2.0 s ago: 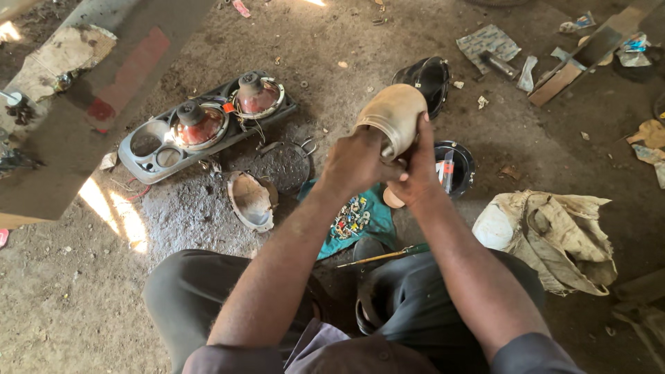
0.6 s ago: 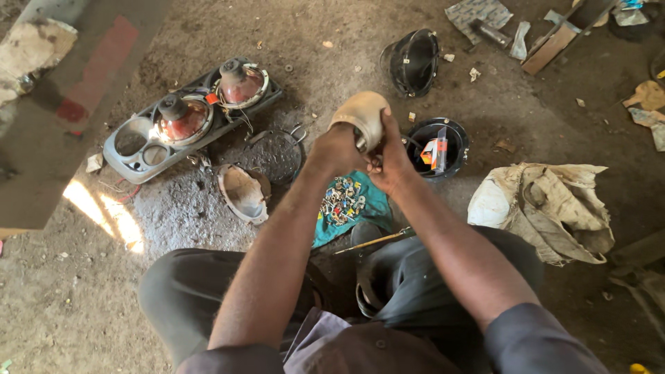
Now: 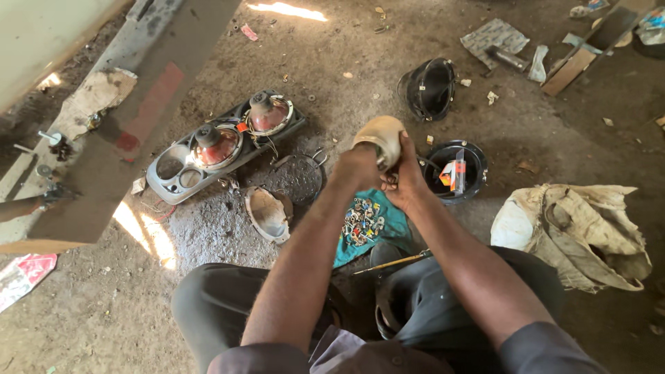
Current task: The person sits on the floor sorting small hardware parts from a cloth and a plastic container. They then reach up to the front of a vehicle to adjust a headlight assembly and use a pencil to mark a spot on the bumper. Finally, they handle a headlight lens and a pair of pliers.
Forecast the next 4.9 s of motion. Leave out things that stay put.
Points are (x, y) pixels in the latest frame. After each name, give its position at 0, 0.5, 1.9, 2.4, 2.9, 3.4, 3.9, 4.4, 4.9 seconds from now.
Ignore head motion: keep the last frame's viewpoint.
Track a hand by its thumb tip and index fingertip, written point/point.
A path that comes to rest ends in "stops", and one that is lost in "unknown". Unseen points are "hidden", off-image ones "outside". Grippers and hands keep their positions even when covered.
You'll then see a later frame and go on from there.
translucent plastic jar: (379, 141) (371, 150) (381, 147) (374, 151) (338, 149) (340, 162) stops
pair of large metal washers: hidden hidden hidden (387, 187) (386, 150) (382, 140) (380, 152) (391, 166) (400, 155)
left hand: (379, 190)/(369, 169) (385, 194)/(369, 161) (333, 154)/(339, 152) (349, 142)/(348, 128) (329, 141)/(325, 138) (321, 150)/(322, 159) (320, 165)/(324, 167) (319, 192)/(319, 185) (363, 215)/(367, 207)
right hand: (405, 133)/(384, 158) (398, 142)/(372, 155) (412, 130)/(376, 147) (402, 140)/(372, 160) (388, 150)/(381, 136) (402, 119)/(377, 124) (391, 134)/(371, 135) (388, 149)/(386, 144) (428, 124)/(420, 117)

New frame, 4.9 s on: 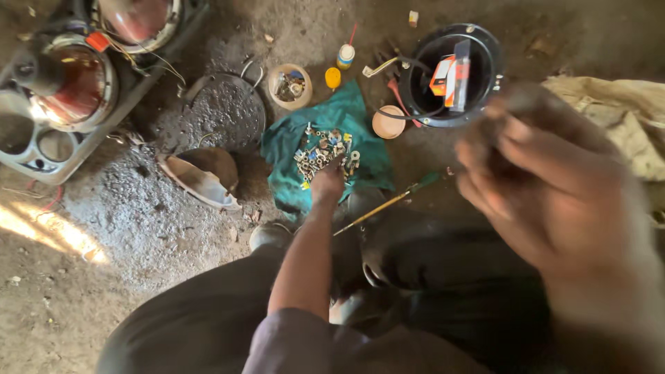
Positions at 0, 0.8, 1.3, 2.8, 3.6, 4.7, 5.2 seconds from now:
pair of large metal washers: (434, 171) (490, 156) (483, 165) (464, 176) (450, 176) (442, 196) (442, 194)
left hand: (341, 162)/(343, 149) (324, 170)/(319, 152) (327, 179)/(327, 159) (329, 170)/(332, 162) (332, 192)/(334, 177) (323, 188)/(309, 166) (348, 195)/(335, 167)
right hand: (515, 135)/(500, 122) (514, 157)/(494, 149) (508, 165)/(488, 159) (483, 172)/(463, 160) (474, 168)/(454, 167) (467, 188)/(444, 184) (469, 188)/(444, 184)

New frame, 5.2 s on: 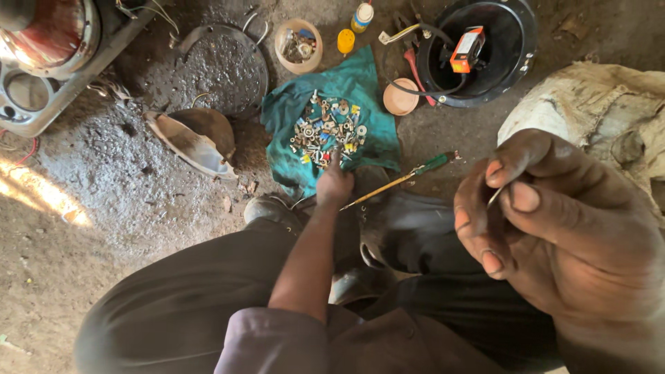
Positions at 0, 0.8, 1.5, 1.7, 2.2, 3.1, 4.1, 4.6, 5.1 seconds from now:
pair of large metal washers: (495, 196) (451, 198) (426, 200) (406, 212) (403, 224) (394, 227) (385, 221) hidden hidden
small metal washer: hidden hidden (335, 166) (375, 209) (380, 224) (373, 232) hidden hidden hidden
left hand: (347, 174)/(336, 144) (333, 157)/(330, 148) (323, 172)/(327, 160) (363, 218)/(365, 198) (338, 190)/(329, 170) (359, 239)/(356, 220) (374, 231)/(370, 212) (386, 242)/(382, 230) outside
right hand: (529, 192)/(500, 185) (490, 163)/(468, 150) (491, 150)/(405, 162) (462, 164)/(393, 174) (469, 178)/(382, 185) (459, 178)/(373, 187) (436, 169)/(368, 184) (431, 128)/(380, 154) (385, 194)/(365, 172)

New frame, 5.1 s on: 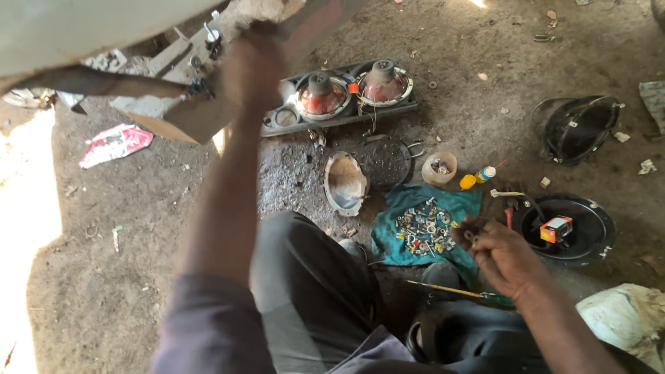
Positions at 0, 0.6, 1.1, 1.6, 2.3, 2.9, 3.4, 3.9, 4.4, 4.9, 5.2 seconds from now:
left hand: (275, 51)/(262, 30) (196, 27)/(179, 14) (196, 36)/(179, 21) unknown
right hand: (474, 243)/(466, 223) (468, 220)/(461, 218) (480, 215)/(473, 209) (484, 211)/(481, 206) (445, 227)/(444, 224) (462, 261)/(460, 252) (461, 252)/(465, 249) (472, 251)/(476, 247) (467, 237)/(471, 230) (457, 204)/(471, 194) (457, 204)/(459, 203)

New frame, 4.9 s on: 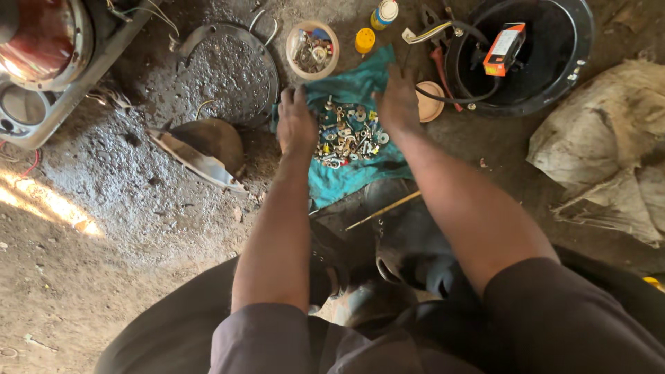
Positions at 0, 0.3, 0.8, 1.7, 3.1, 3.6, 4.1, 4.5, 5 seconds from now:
teal cloth: (348, 130) (348, 130) (348, 130) (341, 142) (345, 135) (348, 131) (359, 131) (347, 136) (333, 140)
pile of small screws, nuts and connectors: (348, 133) (348, 133) (348, 133) (343, 146) (343, 145) (344, 141) (356, 116) (348, 137) (348, 132)
left hand: (312, 110)/(303, 81) (315, 109)/(307, 97) (314, 117)/(306, 114) (313, 162)/(305, 136) (307, 160)/(287, 147) (323, 150)/(323, 147) (352, 144)/(356, 136) (302, 147)/(300, 142) (319, 107)/(284, 59)
right hand: (376, 94)/(388, 68) (376, 94)/(378, 90) (380, 120)/(385, 112) (372, 105)/(375, 97) (358, 145)/(351, 118) (350, 129)/(349, 117) (361, 115)/(341, 124) (355, 113)/(333, 121) (361, 83)/(351, 96)

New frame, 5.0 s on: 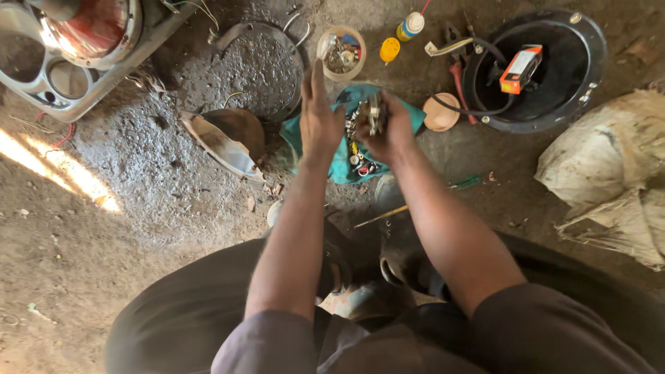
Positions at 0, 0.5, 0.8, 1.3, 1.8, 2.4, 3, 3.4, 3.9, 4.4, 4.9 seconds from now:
pile of small screws, nuts and connectors: (364, 130) (360, 132) (360, 132) (360, 132) (360, 132) (358, 143) (360, 128) (361, 127) (363, 131) stops
left hand: (341, 103)/(314, 54) (353, 58)/(325, 6) (349, 59)/(323, 5) (324, 89)/(313, 67) (351, 95)/(344, 75) (339, 100)/(336, 90) (361, 180)/(364, 169) (364, 169)/(363, 162) (366, 174)/(366, 166) (372, 192)/(374, 182) (355, 181)/(350, 173)
right hand: (382, 84)/(372, 95) outside/(339, 2) (331, 3)/(324, 21) (380, 26)/(372, 26) (388, 110)/(400, 94) (388, 111)/(395, 101) (385, 149)/(401, 139) (397, 135)/(409, 128) (412, 137)/(417, 133) (416, 154)/(425, 145) (388, 153)/(394, 142)

